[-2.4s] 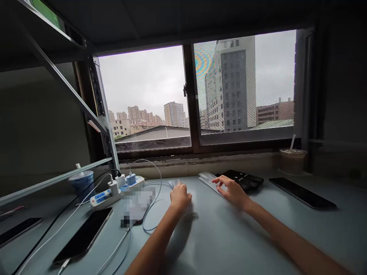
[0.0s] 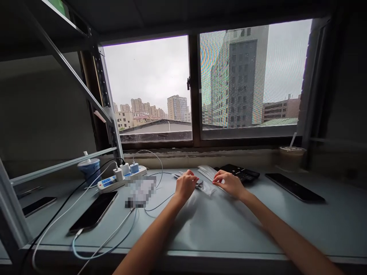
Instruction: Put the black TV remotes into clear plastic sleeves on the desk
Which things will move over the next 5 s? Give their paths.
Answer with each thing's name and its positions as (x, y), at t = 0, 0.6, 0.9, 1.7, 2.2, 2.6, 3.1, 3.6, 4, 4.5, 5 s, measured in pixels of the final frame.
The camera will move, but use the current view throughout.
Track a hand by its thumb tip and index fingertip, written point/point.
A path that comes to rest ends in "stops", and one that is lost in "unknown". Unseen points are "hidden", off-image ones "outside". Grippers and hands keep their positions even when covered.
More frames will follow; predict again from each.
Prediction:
black TV remote: (181, 178) (181, 178) (181, 178) (181, 177) (182, 177) (182, 178) (187, 179) (189, 180) (200, 179) stops
clear plastic sleeve: (200, 185) (200, 185) (201, 186) (203, 185) (201, 184) (201, 183) (206, 182) (203, 182) (203, 179) (202, 179) (205, 179)
left hand: (197, 179)/(199, 182) (201, 182)/(200, 184) (207, 193)/(203, 188) (202, 186)/(203, 187) (203, 184)/(203, 186) (204, 182)/(204, 183) (207, 184)/(207, 186) (208, 190)/(207, 181) (198, 183)/(200, 174) (201, 186)/(202, 174) (200, 186)/(205, 178)
right hand: (213, 182)/(213, 185) (213, 190)/(213, 191) (213, 190)/(212, 191) (215, 189)/(213, 189) (212, 191)/(208, 188) (210, 180)/(205, 189) (208, 186)/(208, 190) (209, 183)/(207, 187) (213, 174)/(210, 179) (212, 176)/(210, 183) (209, 183)/(211, 184)

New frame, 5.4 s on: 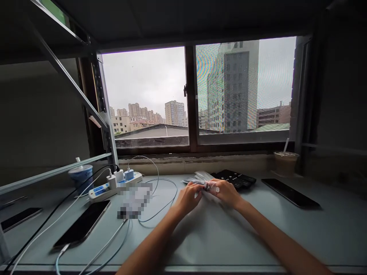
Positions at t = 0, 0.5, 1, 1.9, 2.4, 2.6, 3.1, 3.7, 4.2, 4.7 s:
black TV remote: (198, 185) (198, 184) (197, 184) (187, 176) (191, 175) (191, 174) (191, 176) (188, 177) (198, 174) (202, 176)
clear plastic sleeve: (203, 186) (202, 183) (201, 183) (192, 177) (197, 175) (197, 175) (196, 177) (194, 178) (182, 172) (178, 172)
left hand: (200, 193)/(206, 189) (200, 189)/(197, 179) (198, 178)/(207, 191) (200, 179)/(199, 182) (184, 172)/(194, 178) (177, 172)/(185, 175) (169, 173)/(175, 172) (162, 169)/(169, 167) (155, 170)/(160, 166) unknown
right hand: (208, 190)/(205, 191) (206, 187)/(202, 184) (206, 186)/(203, 180) (206, 182)/(204, 180) (210, 180)/(209, 179) (211, 179)/(210, 180) (211, 179)/(209, 180) (208, 183)/(207, 186) (217, 172)/(216, 172) (220, 171)/(219, 172)

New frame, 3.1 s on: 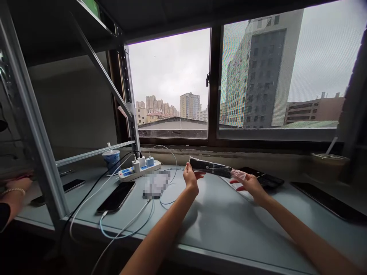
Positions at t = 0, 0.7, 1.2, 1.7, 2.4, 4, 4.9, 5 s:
black TV remote: (210, 168) (207, 169) (218, 167) (222, 169) (237, 166) (271, 174) hidden hidden
clear plastic sleeve: (216, 170) (213, 170) (201, 164) (196, 163) (190, 161) (201, 169) stops
left hand: (188, 163)/(193, 163) (181, 159)/(187, 157) (175, 159)/(179, 156) unknown
right hand: (231, 174)/(228, 174) (229, 177)/(227, 180) (240, 167)/(238, 167) (243, 166)/(240, 168) (260, 166)/(254, 163) (284, 173)/(286, 168) (258, 176)/(255, 174) (257, 175)/(255, 175)

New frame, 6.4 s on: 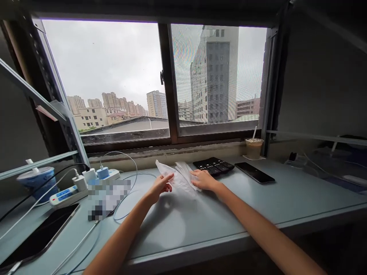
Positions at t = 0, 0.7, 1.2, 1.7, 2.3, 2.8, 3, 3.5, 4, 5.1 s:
clear plastic sleeve: (173, 177) (170, 184) (170, 185) (175, 181) (176, 181) (176, 185) (180, 190) (175, 189) (176, 181) hidden
stack of clear plastic sleeves: (188, 174) (189, 176) (190, 179) (191, 180) (183, 181) (180, 185) (184, 190) (178, 190) (179, 182) hidden
left hand: (176, 174)/(173, 178) (171, 173)/(170, 175) (169, 175)/(169, 175) (173, 170)/(171, 172) (169, 167)/(174, 185) (168, 171)/(169, 171) (173, 174)/(174, 175) (174, 179)/(172, 177) (173, 172)/(171, 171) unknown
right hand: (192, 182)/(188, 175) (195, 173)/(189, 172) (191, 180)/(191, 173) (187, 184)/(188, 168) (181, 186)/(177, 175) (185, 170)/(181, 171) (180, 176)/(178, 173) (179, 183)/(178, 176) (180, 182)/(182, 170) (185, 176)/(181, 174)

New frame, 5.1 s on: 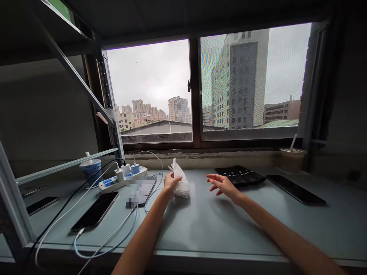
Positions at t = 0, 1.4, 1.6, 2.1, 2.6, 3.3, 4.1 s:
clear plastic sleeve: hidden (183, 180) (183, 179) (183, 177) (182, 171) (185, 170) (185, 171)
right hand: (209, 180)/(205, 177) (227, 182)/(224, 177) (228, 183)/(226, 177) (228, 183)/(226, 178) (227, 181)/(226, 176) (226, 187)/(223, 176) (227, 185)/(222, 175)

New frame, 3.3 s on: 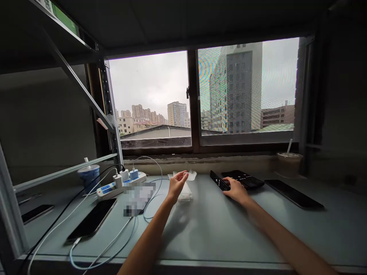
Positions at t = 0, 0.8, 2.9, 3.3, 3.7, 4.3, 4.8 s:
clear plastic sleeve: (185, 176) (185, 176) (179, 184) (171, 173) (174, 187) stops
black TV remote: (220, 182) (219, 181) (217, 178) (219, 174) (216, 169) (212, 169) (215, 165)
left hand: (188, 174)/(188, 172) (187, 179)/(188, 178) (187, 180)/(195, 181) (180, 173)/(189, 165) (186, 181)/(192, 183) (191, 185)/(194, 178) (186, 183)/(193, 180)
right hand: (226, 192)/(223, 181) (226, 190)/(222, 180) (220, 181)/(219, 174) (222, 179)/(220, 171) (221, 174)/(219, 167) (221, 176)/(216, 169) (222, 171)/(221, 165)

